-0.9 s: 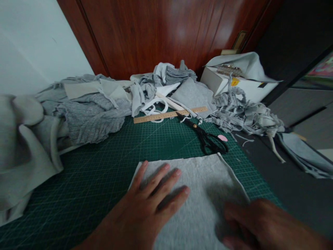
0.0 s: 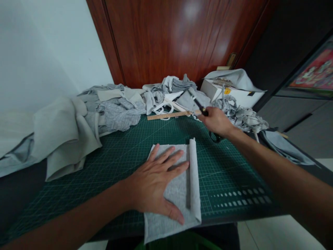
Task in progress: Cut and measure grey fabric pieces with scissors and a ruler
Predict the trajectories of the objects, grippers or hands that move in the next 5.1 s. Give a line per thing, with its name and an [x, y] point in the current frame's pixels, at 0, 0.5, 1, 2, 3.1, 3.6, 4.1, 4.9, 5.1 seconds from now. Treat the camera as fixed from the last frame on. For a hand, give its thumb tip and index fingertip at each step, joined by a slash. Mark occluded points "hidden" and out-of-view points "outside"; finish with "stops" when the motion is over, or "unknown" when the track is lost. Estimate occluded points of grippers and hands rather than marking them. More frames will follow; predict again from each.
grey fabric piece: [174, 187] [173, 196] [183, 191] [186, 182] [199, 192] stops
black tailor scissors: [204, 112] [191, 149] [195, 164] [222, 183] [237, 182] [264, 156] [279, 180] [223, 180] [215, 184]
left hand: [182, 224]/[191, 165] [181, 224]/[190, 165] [176, 201]/[183, 158] [157, 205]/[162, 155] [222, 181]/[220, 177] [242, 217]/[248, 181] [239, 222]/[251, 174] [229, 218]/[233, 167] [202, 217]/[211, 162]
right hand: [195, 116]/[199, 119] [183, 133]/[186, 152] [181, 173]/[191, 177] [216, 195]/[227, 190] [229, 189]/[242, 194] [243, 167]/[259, 177] [245, 186]/[249, 194] [211, 195]/[212, 189] [205, 199]/[215, 193]

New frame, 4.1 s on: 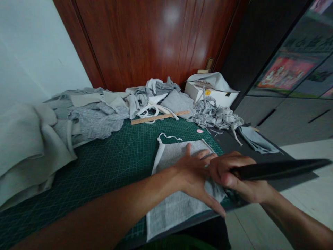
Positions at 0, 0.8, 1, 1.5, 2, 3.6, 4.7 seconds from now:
grey fabric piece: [182, 194] [182, 194] [182, 194] [178, 182] [178, 180] [187, 163] [185, 167]
black tailor scissors: [250, 173] [207, 179] [201, 184] [202, 193] [202, 190] stops
left hand: [224, 217]/[232, 169] [215, 215]/[216, 165] [190, 220]/[196, 162] [155, 221]/[172, 164] [155, 221]/[170, 163] [174, 171]/[183, 170] [163, 173]/[172, 160]
right hand: [222, 183]/[228, 190] [195, 196]/[197, 190] [191, 201]/[202, 193] [193, 210]/[198, 195] [199, 193]/[189, 170] [202, 166]/[203, 166] [168, 118]/[165, 119]

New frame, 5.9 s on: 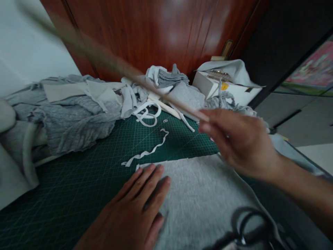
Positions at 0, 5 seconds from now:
wooden ruler: [122, 68] [164, 176]
left hand: [153, 211]/[171, 182] [128, 225]/[149, 199]

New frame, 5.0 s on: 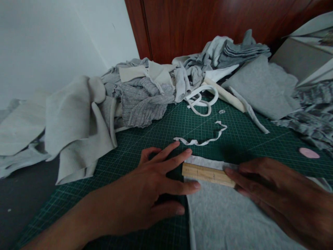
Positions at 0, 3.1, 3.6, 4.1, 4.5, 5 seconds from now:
wooden ruler: [229, 178] hidden [232, 180] [241, 179] [249, 179] [257, 182]
pink tailor's chalk: [309, 153] [309, 153] [309, 153] [307, 149] [307, 148] [252, 152]

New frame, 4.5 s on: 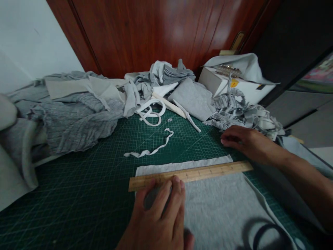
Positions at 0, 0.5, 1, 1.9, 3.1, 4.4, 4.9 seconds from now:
pink tailor's chalk: [224, 140] [191, 151] [151, 171] [147, 173] [163, 171] [166, 169] [187, 162]
left hand: [193, 225]/[185, 190] [194, 229]/[187, 190] [195, 226]/[188, 199] [196, 230]/[187, 204] [195, 231]/[187, 198] [196, 231]/[187, 195] [196, 231]/[188, 192]
right hand: [222, 141]/[223, 142] [185, 155]/[183, 155] [144, 173]/[147, 179] [144, 176]/[146, 184] [157, 172]/[163, 181] [161, 173]/[166, 182] [185, 165]/[185, 172]

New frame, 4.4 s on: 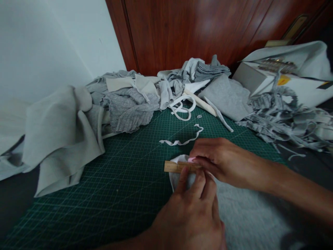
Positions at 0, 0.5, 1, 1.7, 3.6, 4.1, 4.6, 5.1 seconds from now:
wooden ruler: [221, 172] [225, 170] [220, 169] [221, 168] [218, 167] [222, 166] [228, 170] [233, 170]
pink tailor's chalk: [192, 160] [215, 156] [230, 161] [237, 156] [268, 164] [305, 166] hidden hidden
left hand: [223, 217]/[214, 185] [223, 218]/[215, 183] [220, 214]/[214, 180] [216, 209]/[212, 180] [218, 206]/[211, 177] [219, 211]/[213, 178] [213, 203]/[214, 175] [215, 202]/[217, 180]
right hand: [193, 159]/[196, 168] [217, 156]/[215, 164] [230, 159]/[232, 169] [238, 155]/[239, 163] [274, 163]/[264, 169] [308, 167]/[302, 171] [332, 180]/[323, 185] [330, 189]/[321, 191]

